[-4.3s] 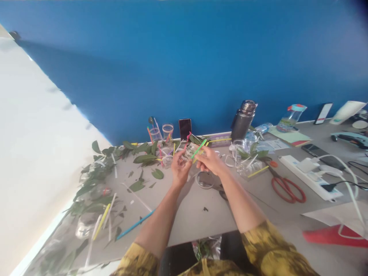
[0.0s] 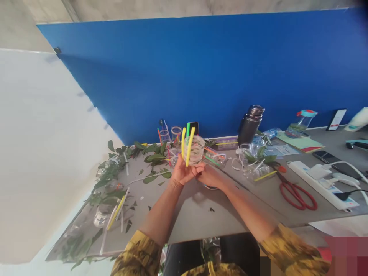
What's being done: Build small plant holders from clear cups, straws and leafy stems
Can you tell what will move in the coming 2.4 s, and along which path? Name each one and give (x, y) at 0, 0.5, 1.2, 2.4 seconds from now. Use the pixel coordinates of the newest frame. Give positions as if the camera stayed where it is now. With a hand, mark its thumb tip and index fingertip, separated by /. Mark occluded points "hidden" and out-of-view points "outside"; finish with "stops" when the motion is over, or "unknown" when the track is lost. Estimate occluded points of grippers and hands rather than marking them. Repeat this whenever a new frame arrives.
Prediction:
blue straw: hidden (213, 149) (201, 142) (199, 141)
left hand: (180, 153)/(197, 151) (184, 151)/(192, 149) (194, 158)/(190, 156) (195, 155)/(192, 155)
right hand: (191, 175)/(190, 171) (213, 145)/(210, 148) (198, 137)/(202, 139) (194, 148)/(199, 152)

